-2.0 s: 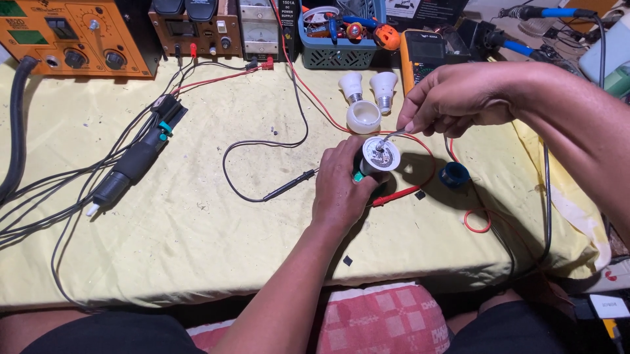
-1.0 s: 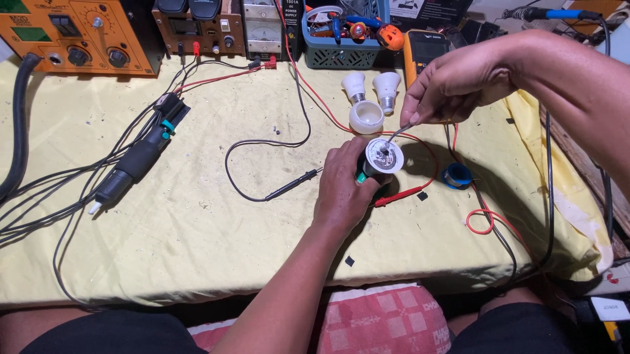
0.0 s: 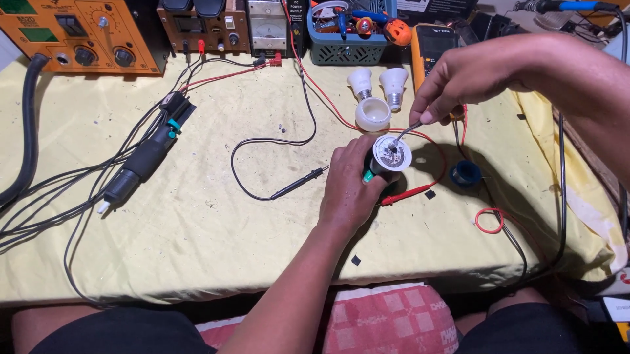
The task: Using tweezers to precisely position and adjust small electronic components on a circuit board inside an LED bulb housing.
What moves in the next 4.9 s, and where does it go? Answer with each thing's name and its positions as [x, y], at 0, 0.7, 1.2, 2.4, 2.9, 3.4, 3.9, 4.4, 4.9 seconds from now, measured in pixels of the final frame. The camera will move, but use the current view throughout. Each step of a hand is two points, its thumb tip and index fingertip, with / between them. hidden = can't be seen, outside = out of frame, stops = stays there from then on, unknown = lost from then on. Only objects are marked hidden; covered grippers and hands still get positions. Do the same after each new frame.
curved metal tweezers: [411, 128] [406, 126] [406, 128] [426, 114] [421, 129] [420, 137] [423, 142] stops
right hand: [426, 120]/[416, 128] [415, 117]/[407, 129] [416, 122]/[403, 131] [430, 117]/[419, 105] [431, 128]/[421, 126] [427, 139]/[416, 138] [429, 145]/[421, 139] stops

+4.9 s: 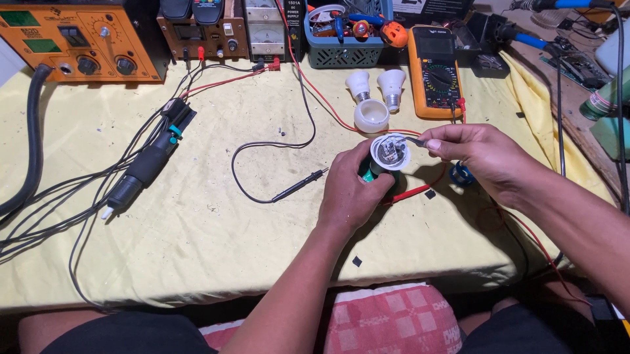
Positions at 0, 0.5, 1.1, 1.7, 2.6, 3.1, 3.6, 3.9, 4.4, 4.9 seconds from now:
curved metal tweezers: [419, 143] [419, 141] [423, 135] [421, 151] stops
right hand: [428, 147]/[420, 142] [429, 148]/[419, 144] [436, 141]/[427, 137] [435, 155]/[423, 151] [429, 160]/[416, 159] [429, 158]/[417, 158] [436, 165]/[419, 160] [434, 161]/[418, 159] [432, 154]/[426, 163] [434, 152]/[425, 161]

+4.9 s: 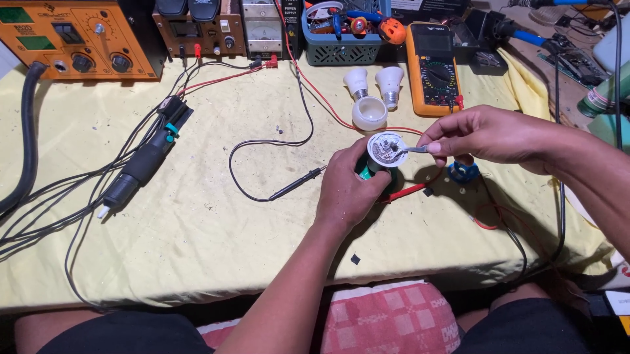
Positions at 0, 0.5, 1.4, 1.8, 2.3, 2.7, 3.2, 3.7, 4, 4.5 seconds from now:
curved metal tweezers: [417, 149] [416, 153] [419, 150] [417, 152] [418, 153] [418, 154] [416, 147] [416, 152] [438, 142] [437, 125]
right hand: [432, 149]/[423, 158] [426, 156]/[415, 159] [430, 153]/[419, 158] [427, 156]/[415, 157] [430, 156]/[417, 155] [431, 157]/[419, 157] [437, 150]/[421, 140] [443, 156]/[424, 148] [455, 149]/[446, 139] [408, 133]/[434, 154]

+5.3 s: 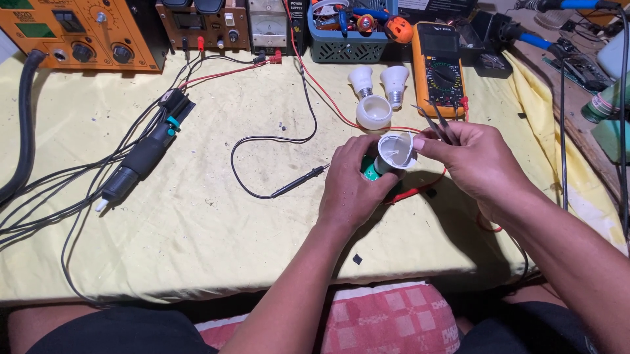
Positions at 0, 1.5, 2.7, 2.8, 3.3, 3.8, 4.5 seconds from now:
curved metal tweezers: [440, 125] [445, 141] [444, 211] [444, 212] [443, 179] [439, 180] [428, 170]
white LED bulb housing in green socket: [392, 159] [392, 160] [404, 162] stops
round LED circuit board: [408, 149] [395, 153] stops
left hand: [393, 173]/[386, 139] [398, 177]/[383, 147] [390, 135]/[384, 154] [386, 138]/[385, 160] [377, 138]/[381, 158] [386, 142]/[377, 168] [379, 140]/[378, 164]
right hand: [413, 142]/[413, 139] [444, 122]/[416, 131] [444, 192]/[425, 201] [446, 193]/[425, 201] [448, 173]/[425, 190] [445, 173]/[424, 193] [434, 168]/[420, 188]

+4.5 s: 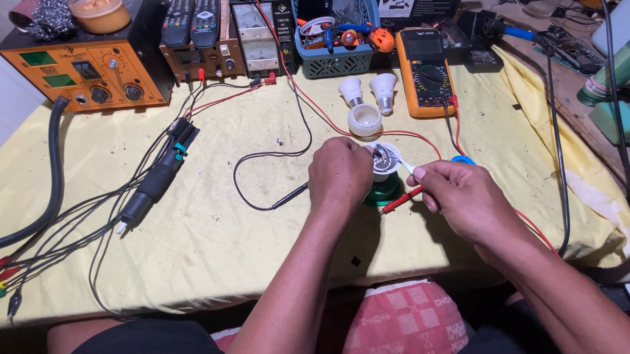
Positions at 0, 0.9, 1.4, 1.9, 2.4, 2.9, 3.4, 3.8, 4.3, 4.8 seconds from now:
curved metal tweezers: [412, 171] [410, 171] [410, 172] [409, 171] [408, 170] [413, 159] [427, 170] [422, 161] [424, 166] [427, 169]
right hand: [417, 168]/[407, 189] [418, 173]/[405, 189] [420, 174]/[405, 188] [420, 176]/[406, 184] [416, 172]/[402, 183] [421, 166]/[405, 176] [425, 162]/[424, 188] [418, 149]/[437, 180] [425, 156]/[423, 181] [431, 158]/[424, 184]

